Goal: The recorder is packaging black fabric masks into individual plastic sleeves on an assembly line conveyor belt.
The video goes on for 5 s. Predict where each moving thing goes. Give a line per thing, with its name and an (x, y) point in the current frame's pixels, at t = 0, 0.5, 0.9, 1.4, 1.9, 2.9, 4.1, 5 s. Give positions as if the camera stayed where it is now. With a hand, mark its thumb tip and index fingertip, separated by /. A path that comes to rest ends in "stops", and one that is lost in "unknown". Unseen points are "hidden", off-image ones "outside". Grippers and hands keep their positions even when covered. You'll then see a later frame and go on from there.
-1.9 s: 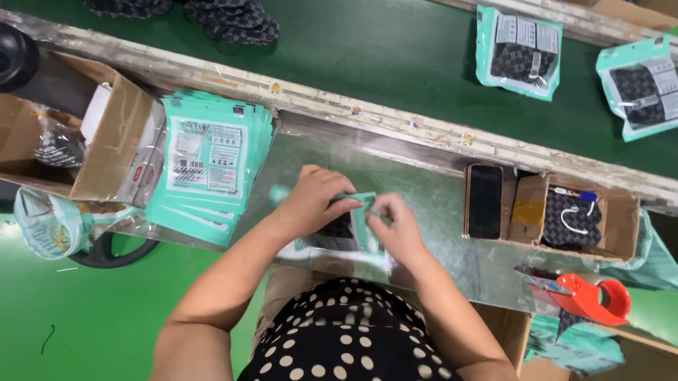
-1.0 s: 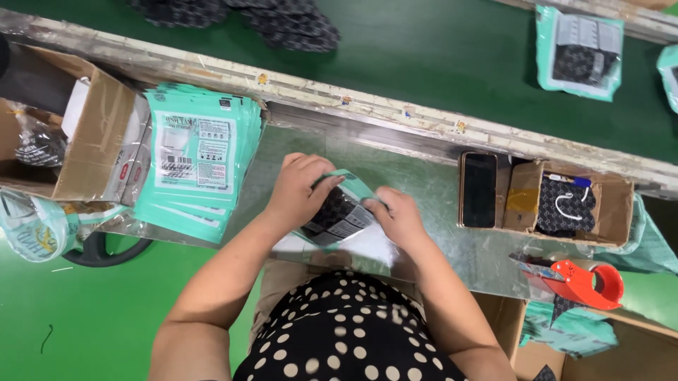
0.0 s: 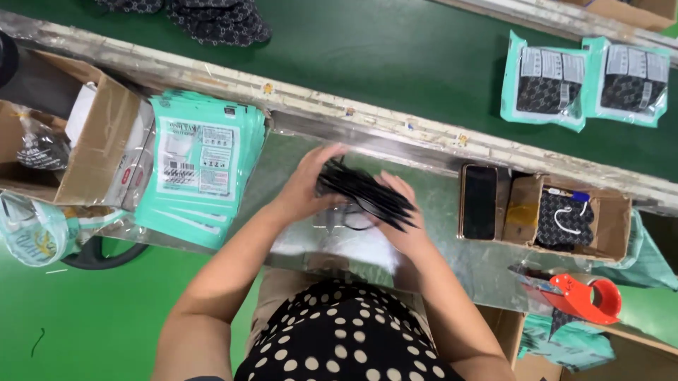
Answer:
teal plastic sleeve: (199, 157) (199, 157) (204, 159) (272, 156) (323, 187) (342, 235) (361, 188) (584, 100)
teal plastic sleeve: hidden hidden hidden hidden (278, 176) (278, 176) (287, 178) (313, 186)
stack of black patterned masks: (366, 194) (344, 217) (353, 205) (374, 189) (387, 200) (342, 239) (354, 190) (602, 110)
left hand: (346, 202)/(346, 156) (330, 205)/(339, 179) (216, 128)/(201, 112) (304, 190)/(315, 180) (337, 182)/(322, 147) (355, 208)/(353, 202) (304, 183)/(300, 165) (296, 188)/(285, 155)
right hand: (367, 214)/(384, 178) (356, 210)/(354, 189) (365, 219)/(361, 203) (357, 205)/(357, 193) (357, 209)/(359, 190) (365, 211)/(362, 206) (409, 190)/(408, 193) (357, 215)/(358, 205)

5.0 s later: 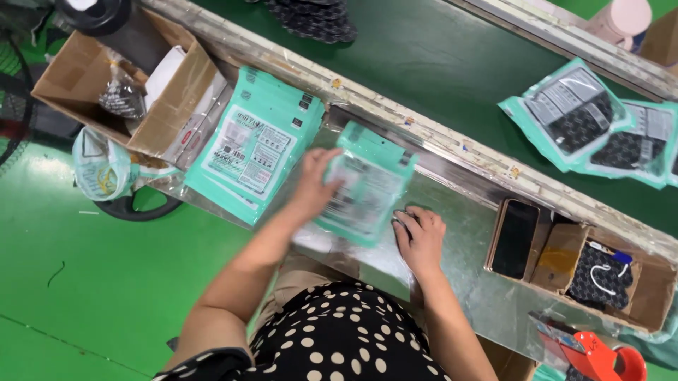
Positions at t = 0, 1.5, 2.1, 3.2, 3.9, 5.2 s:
teal plastic sleeve: (366, 185) (277, 152) (277, 152) (360, 158) (365, 211) (389, 222)
stack of black patterned masks: (312, 19) (449, 218) (395, 232) (439, 203) (386, 216) (382, 226)
left hand: (342, 185)/(340, 152) (396, 230)/(423, 203) (363, 215)/(380, 188) (356, 202)/(368, 195) (381, 189)/(377, 188) (381, 204)/(377, 197)
right hand: (394, 225)/(397, 216) (425, 219)/(443, 200) (385, 237)/(393, 223) (410, 211)/(415, 204) (383, 238)/(381, 234) (392, 225)/(400, 217)

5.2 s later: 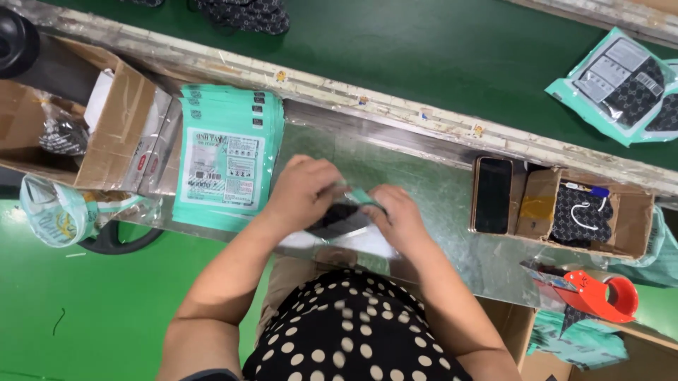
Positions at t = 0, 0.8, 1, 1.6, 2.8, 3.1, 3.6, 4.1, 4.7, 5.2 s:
teal plastic sleeve: (341, 215) (630, 73) stops
teal plastic sleeve: (224, 164) (224, 164) (224, 164) (224, 164) (224, 180) (296, 167) (317, 208) (332, 239) (339, 232) (340, 222)
stack of black patterned masks: (339, 219) (632, 82) stops
stack of black patterned masks: (242, 15) outside (314, 45) (368, 189) (370, 209) (387, 181) (377, 193) (340, 239) (337, 232) (335, 225)
left hand: (344, 193)/(339, 187) (255, 28)/outside (307, 91)/(327, 76) (352, 220)/(354, 154) (250, 146)/(236, 143) (318, 200)/(324, 193) (338, 187)/(331, 169) (363, 209)/(363, 204) (355, 203)/(353, 193) (343, 191)/(335, 188)
right hand: (364, 210)/(370, 201) (371, 206)/(372, 194) (373, 187)/(398, 158) (358, 229)/(361, 195) (379, 214)/(383, 196) (365, 202)/(367, 191) (360, 216)/(359, 201) (342, 240)/(346, 217) (363, 210)/(359, 196) (364, 210)/(366, 204)

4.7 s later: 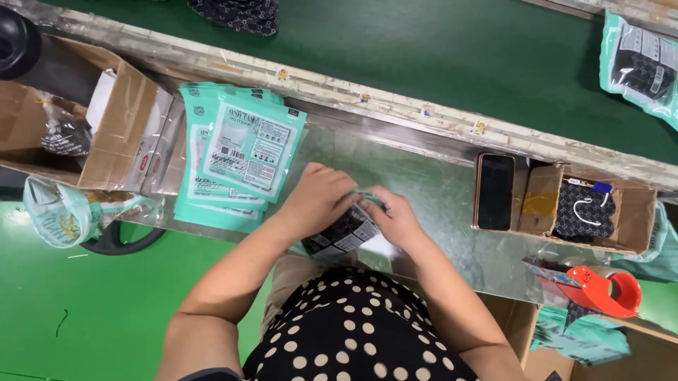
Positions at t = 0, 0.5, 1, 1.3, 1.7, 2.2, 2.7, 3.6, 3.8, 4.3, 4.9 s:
teal plastic sleeve: (339, 228) (338, 217) (647, 76) stops
teal plastic sleeve: (252, 146) (252, 146) (252, 146) (252, 146) (252, 146) (252, 146) (252, 146) (254, 154) (296, 149) (305, 168) (304, 209)
stack of black patterned masks: (337, 228) (334, 221) (653, 90) stops
stack of black patterned masks: (235, 14) (235, 14) (235, 14) outside (376, 167) (374, 180) (355, 195) (378, 206) (387, 176) (395, 176) (360, 186)
left hand: (355, 198)/(352, 189) (343, 186)/(334, 183) (275, 42)/outside (249, 19)/(250, 8) (355, 209)/(367, 189) (347, 210)/(337, 141) (341, 188)/(335, 147) (284, 141)/(277, 132) (325, 183)/(327, 175) (332, 194)/(337, 187) (337, 164)/(332, 165)
right hand: (363, 206)/(359, 192) (363, 206)/(366, 200) (393, 190)/(396, 185) (390, 190)/(393, 185) (387, 191)/(392, 165) (380, 204)/(388, 180) (361, 205)/(365, 181) (369, 216)/(375, 195) (371, 198)/(374, 197) (375, 194)/(377, 186) (360, 206)/(357, 197)

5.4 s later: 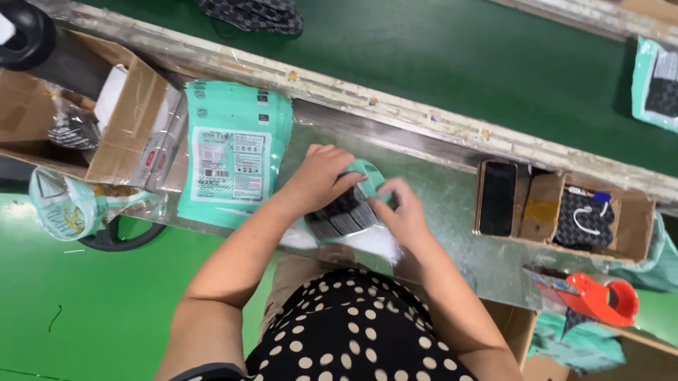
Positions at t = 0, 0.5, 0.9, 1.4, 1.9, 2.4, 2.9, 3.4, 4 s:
teal plastic sleeve: (344, 206) (346, 216) (340, 201) (592, 70) stops
stack of black patterned masks: (339, 210) (343, 216) (334, 201) (588, 82) stops
stack of black patterned masks: (252, 15) (252, 15) (252, 15) outside (400, 141) (387, 181) (373, 188) (447, 190) (366, 207)
left hand: (361, 179)/(348, 171) (360, 194)/(354, 184) (345, 171)/(340, 166) (273, 32)/outside (360, 183)/(372, 165) (369, 198)/(340, 129) (350, 217)/(356, 167) (337, 185)/(340, 175) (347, 211)/(351, 161)
right hand: (366, 206)/(371, 195) (369, 199)/(373, 196) (377, 203)/(380, 199) (382, 195)/(384, 187) (398, 165)/(404, 142) (381, 202)/(421, 162) (374, 209)/(377, 196) (435, 199)/(441, 176) (362, 217)/(365, 185)

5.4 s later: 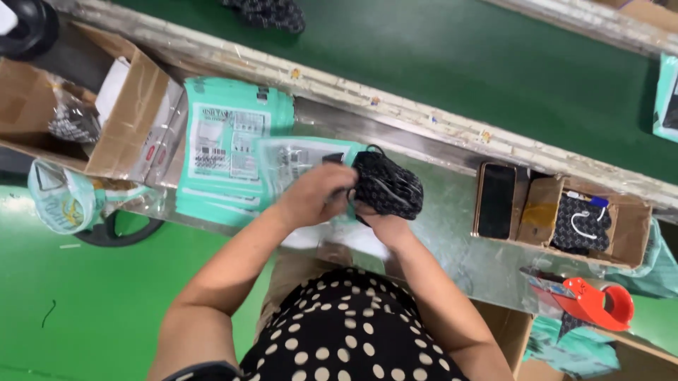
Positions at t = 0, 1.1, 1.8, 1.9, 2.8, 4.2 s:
teal plastic sleeve: (305, 169) (345, 227) (347, 224) (346, 217) (558, 63) (558, 63)
stack of black patterned masks: (386, 185) (343, 229) (342, 225) (342, 219) (557, 73) (557, 73)
stack of black patterned masks: (267, 14) (267, 14) (267, 14) (267, 14) outside (381, 194)
left hand: (346, 198)/(349, 181) (363, 202)/(359, 195) (355, 196)/(348, 192) (349, 187)/(342, 184) (266, 29)/(266, 16) (357, 212)/(362, 158)
right hand: (356, 208)/(356, 199) (366, 208)/(370, 190) (364, 208)/(368, 202) (367, 210)/(375, 206) (381, 200)/(386, 188) (373, 220)/(376, 202)

